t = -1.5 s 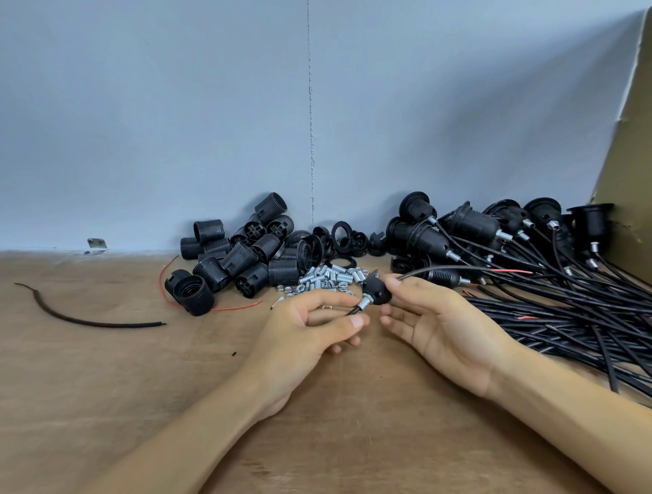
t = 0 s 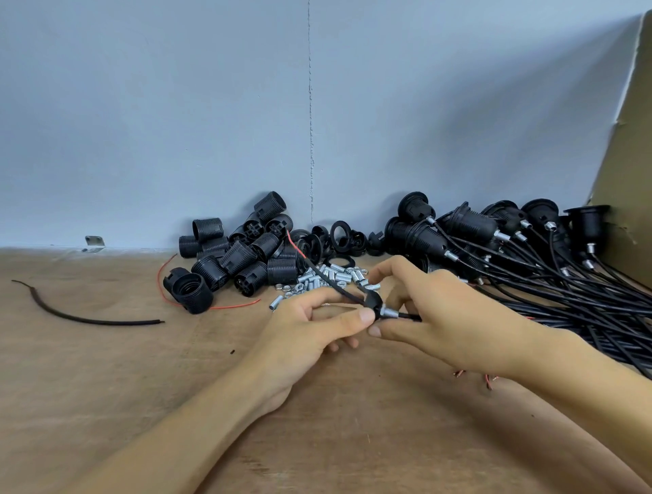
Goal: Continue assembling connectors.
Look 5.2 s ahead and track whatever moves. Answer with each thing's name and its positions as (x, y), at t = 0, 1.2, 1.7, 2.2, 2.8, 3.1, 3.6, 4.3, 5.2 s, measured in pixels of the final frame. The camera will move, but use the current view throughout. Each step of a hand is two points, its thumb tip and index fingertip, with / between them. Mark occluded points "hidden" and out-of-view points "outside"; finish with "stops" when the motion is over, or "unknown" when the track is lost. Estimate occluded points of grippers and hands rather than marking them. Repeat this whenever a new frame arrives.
black socket cap with metal stem and cable: (373, 305) (353, 310) (359, 303) (369, 311) (370, 315) stops
left hand: (372, 317)/(371, 304) (357, 328)/(356, 296) (355, 324)/(350, 283) (306, 284)/(303, 270) (282, 271)/(277, 254) (276, 272)/(266, 255) (271, 267)/(264, 260) (263, 265)/(257, 254) (260, 269)/(234, 241)
right hand: (368, 327)/(372, 290) (379, 328)/(384, 277) (353, 309)/(337, 280) (359, 312)/(342, 287) (361, 318)/(340, 292) stops

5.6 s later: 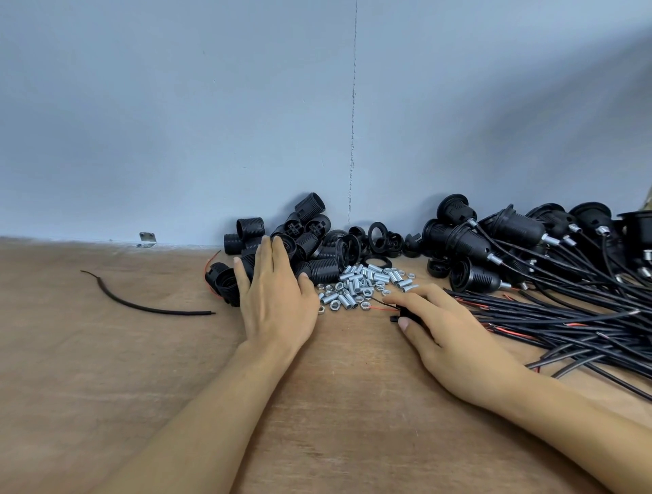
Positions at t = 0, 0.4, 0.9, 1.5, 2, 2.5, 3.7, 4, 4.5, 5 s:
black socket cap with metal stem and cable: (410, 316) (419, 312) (444, 320) (456, 312) (451, 317) (448, 324) (449, 328) (449, 329) (449, 327) (445, 337)
black threaded socket body: (282, 247) (331, 252) (385, 312) (379, 313) (382, 320) (388, 322) (391, 329) (394, 331) (391, 329) (386, 317)
left hand: (298, 266)/(268, 229) (338, 271)/(325, 235) (388, 310)/(391, 276) (377, 338)/(375, 296) (395, 344)/(388, 304) (396, 341)/(395, 304) (410, 351)/(406, 305) (416, 352)/(404, 304) (408, 346)/(405, 306) (398, 334)/(397, 302)
right hand: (401, 321)/(381, 295) (413, 318)/(398, 305) (414, 328)/(419, 322) (422, 311)/(423, 312) (412, 316)/(414, 319) (408, 323)/(416, 331) (414, 323)/(419, 330) (414, 326)/(421, 334) (412, 327)/(415, 335) (415, 304)/(416, 321)

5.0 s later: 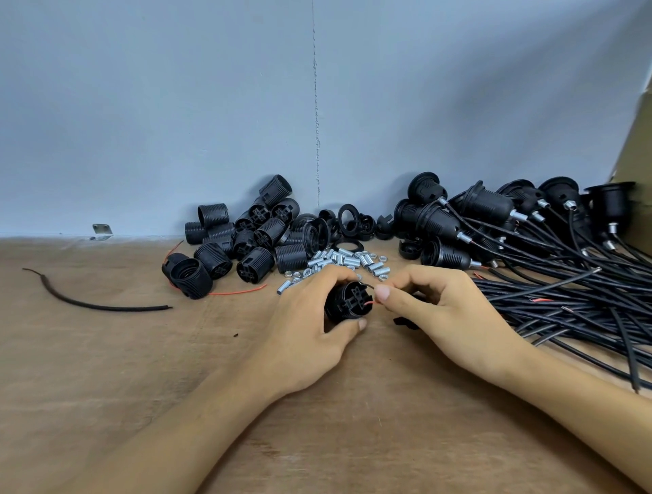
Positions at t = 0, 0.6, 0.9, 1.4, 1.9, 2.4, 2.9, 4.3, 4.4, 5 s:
black socket cap with metal stem and cable: (410, 320) (413, 332) (412, 332) (411, 333) (422, 307) (420, 307) (422, 306) (421, 300) (418, 299) (392, 306)
black threaded socket body: (347, 303) (355, 305) (354, 307) (353, 311) (356, 318) (359, 318) (356, 315) (355, 310) (348, 305) (356, 302)
left hand: (365, 320)/(362, 286) (369, 325)/(374, 286) (367, 325)/(376, 286) (369, 329)/(373, 289) (387, 336)/(375, 301) (389, 337)/(380, 307) (382, 335)/(372, 293) (380, 324)/(369, 295) (372, 314)/(363, 285) (377, 321)/(377, 278)
right hand: (379, 288)/(381, 305) (383, 305)/(395, 321) (384, 305)/(394, 322) (380, 299)/(391, 321) (381, 292)/(387, 308) (383, 298)/(387, 313) (382, 294)/(389, 311) (382, 293)/(385, 301) (383, 309)/(380, 280) (389, 306)/(389, 322)

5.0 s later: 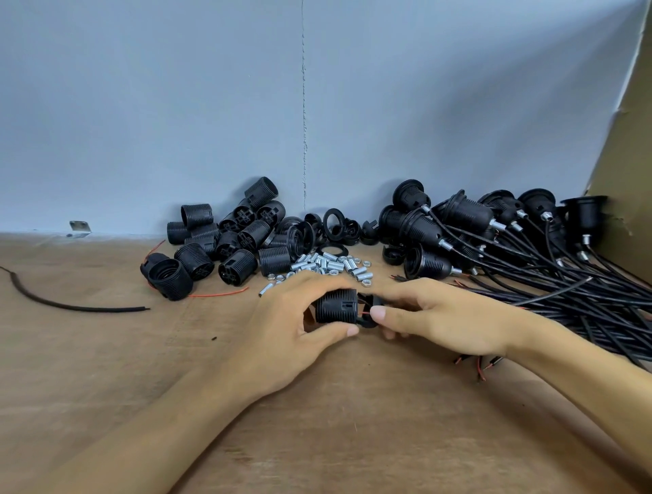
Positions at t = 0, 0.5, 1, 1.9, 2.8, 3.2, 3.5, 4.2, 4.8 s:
black socket cap with metal stem and cable: (372, 311) (375, 314) (365, 305) (351, 315) (349, 304) (351, 313) (358, 305) (362, 308) (360, 314)
left hand: (356, 326)/(357, 283) (356, 327)/(358, 285) (351, 328)/(354, 284) (358, 333)/(346, 304) (372, 318)/(337, 300) (371, 330)/(341, 302) (378, 331)/(345, 288) (386, 325)/(347, 302) (370, 332)/(338, 311)
right hand: (369, 311)/(369, 327) (374, 301)/(372, 327) (365, 308)/(344, 290) (344, 325)/(326, 295) (348, 303)/(338, 304) (346, 304)/(346, 317) (354, 290)/(350, 312) (357, 298)/(357, 319) (356, 303)/(363, 326)

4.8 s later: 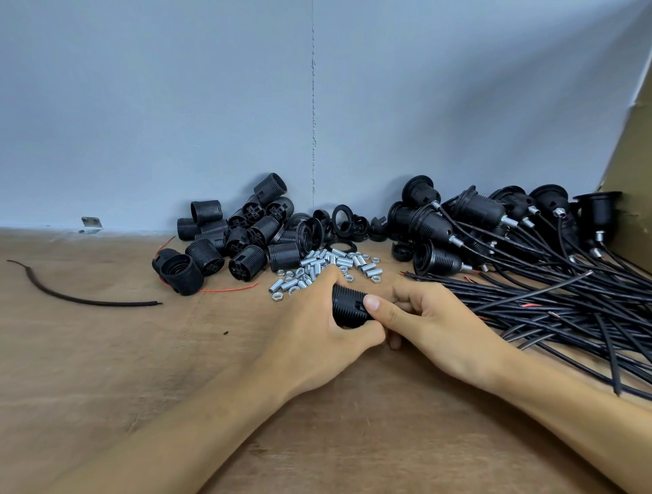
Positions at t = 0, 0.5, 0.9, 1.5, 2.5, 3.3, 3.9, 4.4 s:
black socket cap with metal stem and cable: (371, 310) (368, 297) (362, 306) (363, 304) (370, 310) (357, 318) (354, 318) (355, 301)
black threaded socket body: (348, 307) (345, 290) (341, 301) (343, 301) (345, 311) (336, 319) (336, 317) (327, 304)
left hand: (381, 328)/(349, 307) (382, 307)/(347, 270) (389, 323)/(348, 288) (374, 313)/(350, 292) (372, 294)/(353, 299) (321, 290)/(349, 307) (319, 286)/(345, 310) (327, 270)/(337, 285)
right hand: (368, 298)/(374, 322) (365, 289)/(361, 305) (361, 298)/(354, 308) (363, 290)/(363, 315) (364, 314)/(352, 315) (346, 328)/(341, 325) (338, 326)/(337, 317) (349, 317)/(340, 281)

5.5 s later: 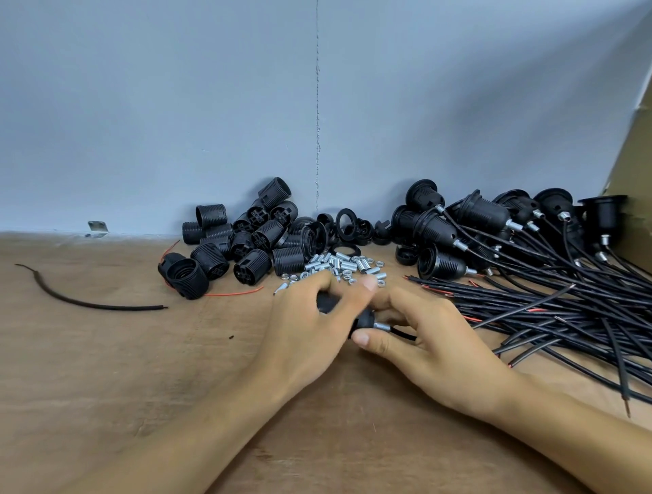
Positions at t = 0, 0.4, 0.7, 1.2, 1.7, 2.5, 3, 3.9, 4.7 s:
black socket cap with metal stem and cable: (365, 320) (366, 314) (369, 306) (371, 307) (382, 293) (382, 300) (390, 307) (391, 297) (392, 295)
black threaded socket body: (334, 307) (344, 306) (345, 303) (348, 306) (356, 298) (357, 303) (365, 308) (365, 294) (366, 294)
black plastic shade ring: (347, 224) (347, 224) (347, 224) (347, 224) (347, 224) (343, 221) (349, 212) (342, 290) (346, 287)
left hand: (373, 277)/(343, 315) (402, 329)/(358, 305) (400, 313)/(363, 293) (397, 312)/(363, 293) (367, 318)/(360, 284) (365, 318)/(356, 292) (364, 322)/(359, 289) (346, 292)/(338, 303) (343, 300)/(335, 311)
right hand: (354, 333)/(355, 314) (357, 347)/(355, 308) (365, 338)/(359, 300) (375, 334)/(367, 298) (378, 314)/(367, 276) (339, 234)/(338, 232) (356, 216)/(353, 217) (377, 311)/(367, 274) (387, 293)/(375, 282)

